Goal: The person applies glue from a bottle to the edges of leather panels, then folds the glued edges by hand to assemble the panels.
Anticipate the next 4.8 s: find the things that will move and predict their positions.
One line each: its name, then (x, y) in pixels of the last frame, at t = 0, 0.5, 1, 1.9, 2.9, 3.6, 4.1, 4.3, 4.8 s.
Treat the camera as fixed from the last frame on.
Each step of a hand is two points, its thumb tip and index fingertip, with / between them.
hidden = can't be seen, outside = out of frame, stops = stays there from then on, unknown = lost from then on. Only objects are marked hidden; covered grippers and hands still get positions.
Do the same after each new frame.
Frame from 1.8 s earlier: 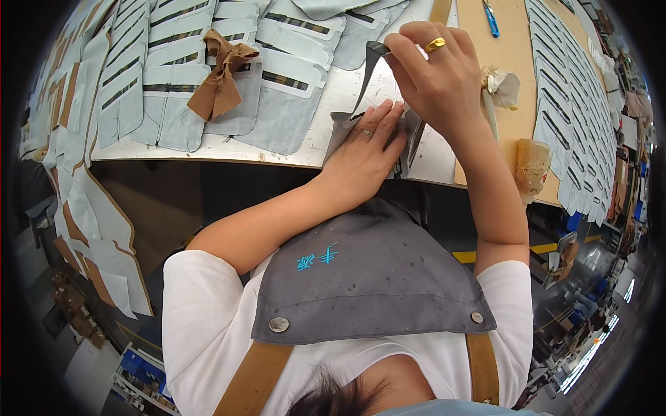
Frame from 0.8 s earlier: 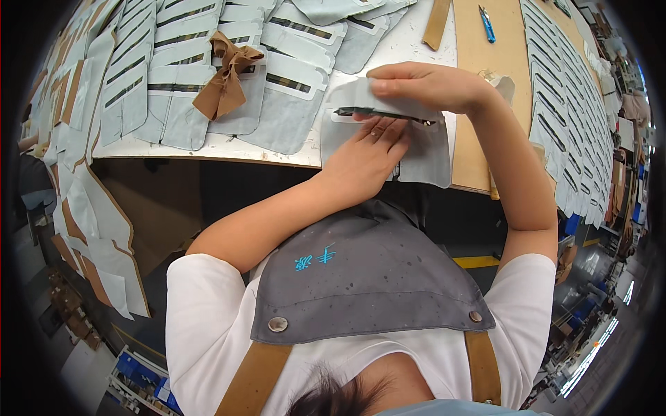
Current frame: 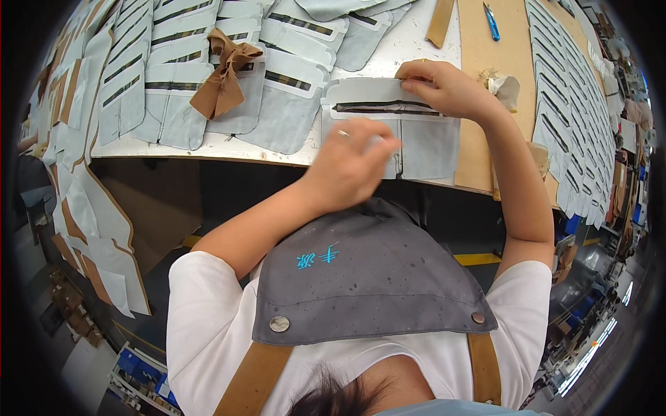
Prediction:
left hand: (381, 166)/(400, 147) (332, 115)/(328, 89) (340, 130)/(338, 97) (339, 139)/(333, 130) (323, 136)/(332, 123) (323, 138)/(333, 126) (322, 140)/(334, 130) (326, 135)/(332, 124) (326, 135)/(330, 125)
right hand: (405, 86)/(400, 80) (356, 122)/(357, 112) (355, 132)/(355, 125) (352, 133)/(360, 129) (365, 147)/(346, 127) (369, 149)/(353, 129) (368, 150)/(348, 128) (371, 148)/(352, 125) (368, 153)/(348, 132)

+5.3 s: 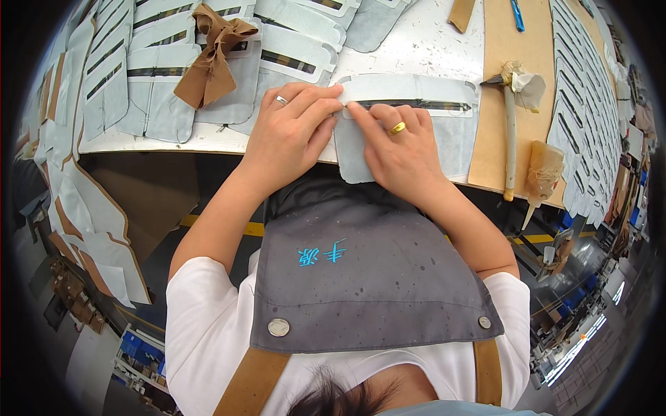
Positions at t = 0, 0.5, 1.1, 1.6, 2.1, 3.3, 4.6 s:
left hand: (327, 120)/(338, 105) (320, 115)/(338, 104) (419, 142)/(432, 118) (417, 131)/(435, 103) (425, 104)/(442, 100) (380, 110)/(393, 98) (379, 114)/(401, 107)
right hand: (371, 140)/(357, 106) (372, 141)/(355, 112) (424, 91)/(423, 74) (473, 93)/(480, 75) (457, 115)/(459, 96) (417, 120)/(417, 98) (424, 127)/(418, 108)

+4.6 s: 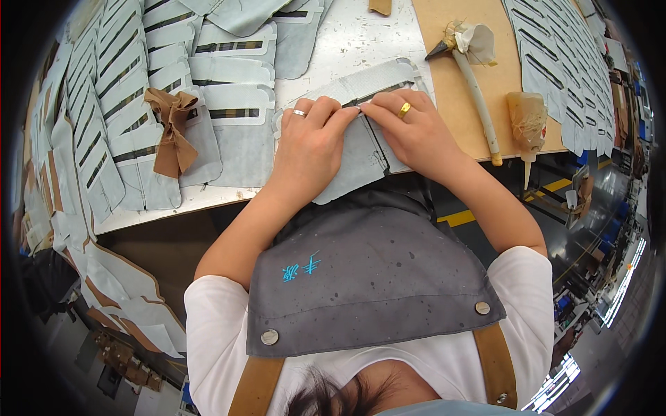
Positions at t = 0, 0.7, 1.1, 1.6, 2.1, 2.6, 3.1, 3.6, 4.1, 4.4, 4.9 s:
grey slotted leather panel: (359, 128) (360, 128) (359, 128) (358, 128) (367, 129) (372, 131) (375, 127) (332, 87) (349, 94) stops
hammer with wrapped head: (470, 82) (470, 82) (470, 82) (470, 82) (479, 77) (418, 114) (479, 76) (477, 69) stops
left hand: (337, 127)/(355, 113) (338, 121)/(346, 109) (320, 137)/(330, 121) (295, 154)/(300, 139) (325, 162)/(337, 145) (348, 165)/(360, 143) (351, 123)/(353, 99) (334, 118)/(340, 127) (316, 136)/(317, 121) (313, 143)/(323, 119) (352, 141)/(354, 116)
right hand: (385, 123)/(371, 108) (384, 123)/(375, 109) (361, 130)/(347, 112) (340, 148)/(325, 138) (478, 89)/(484, 76) (454, 147)/(417, 116) (470, 99)/(464, 66) (472, 116)/(473, 101) (381, 138)/(371, 117) (366, 140)/(349, 116) (440, 105)/(439, 91)

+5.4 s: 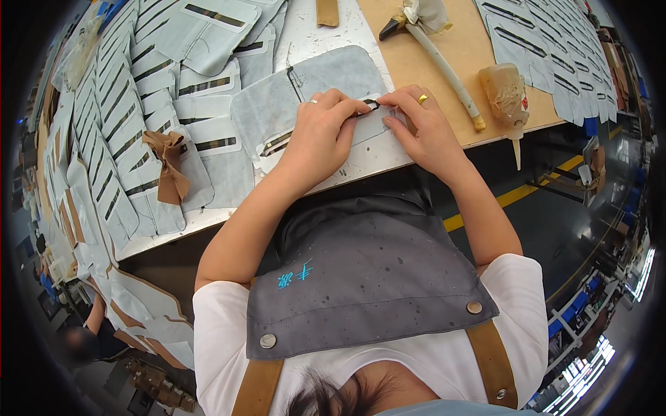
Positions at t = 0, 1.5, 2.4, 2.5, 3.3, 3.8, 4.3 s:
left hand: (350, 123)/(364, 110) (352, 136)/(369, 120) (338, 145)/(349, 133) (335, 142)/(340, 128) (312, 155)/(322, 143) (312, 155)/(325, 142) (303, 162)/(308, 145)
right hand: (390, 120)/(383, 103) (396, 112)/(392, 96) (365, 134)/(359, 116) (352, 145)/(348, 123) (348, 150)/(333, 141) (364, 150)/(347, 135) (336, 155)/(326, 138)

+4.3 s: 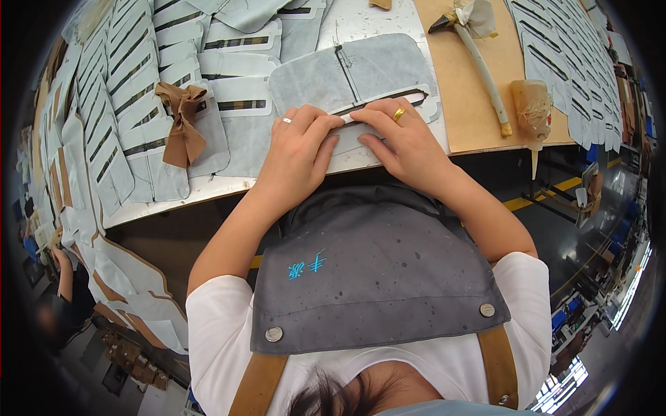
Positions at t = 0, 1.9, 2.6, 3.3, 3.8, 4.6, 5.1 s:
grey slotted leather panel: (354, 94) (323, 95) (321, 97) (320, 98) (322, 97) stops
hammer with wrapped head: (479, 59) (465, 75) (453, 82) stops
left hand: (330, 140)/(340, 122) (340, 127)/(342, 115) (370, 126)/(381, 109) (365, 133)/(386, 112) (369, 132)/(382, 116) (367, 134)/(385, 111) (374, 127)/(379, 116)
right hand: (368, 137)/(361, 117) (463, 108)/(460, 75) (413, 127)/(396, 107) (395, 104)/(402, 103) (394, 105)/(401, 102) (393, 103)/(402, 102) (529, 93)/(551, 89)

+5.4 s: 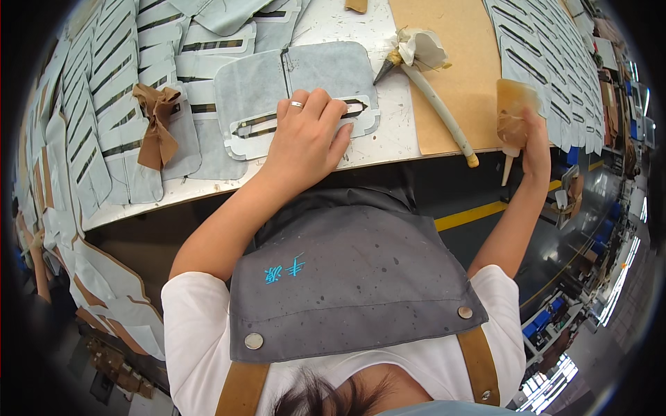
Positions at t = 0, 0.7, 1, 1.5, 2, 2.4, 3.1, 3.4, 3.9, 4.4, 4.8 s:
grey slotted leather panel: (297, 98) (297, 99) (297, 98) (297, 99) (297, 98) (297, 99) (298, 99) (297, 99) (301, 98) (258, 96) (300, 114)
plastic glue bottle: (515, 118) (481, 111) (466, 117) (461, 121) (458, 123) (476, 99) (455, 104) (457, 105) (542, 121) (513, 113) (481, 104)
left hand: (345, 128)/(342, 116) (345, 120)/(340, 115) (344, 120)/(340, 116) (343, 120)/(340, 116) (344, 119)/(340, 116) (344, 119)/(340, 117) (346, 120)/(340, 117) (345, 120)/(341, 117) (283, 70)/(288, 42) (232, 115)/(231, 113) (326, 166)/(323, 160)
right hand: (532, 108)/(519, 105) (488, 127)/(474, 91) (454, 130)/(468, 100) (441, 136)/(464, 103) (436, 141)/(457, 107) (468, 117)/(471, 78) (420, 124)/(440, 83) (422, 130)/(450, 84) (569, 145)/(544, 100) (543, 131)/(508, 92) (487, 127)/(471, 83)

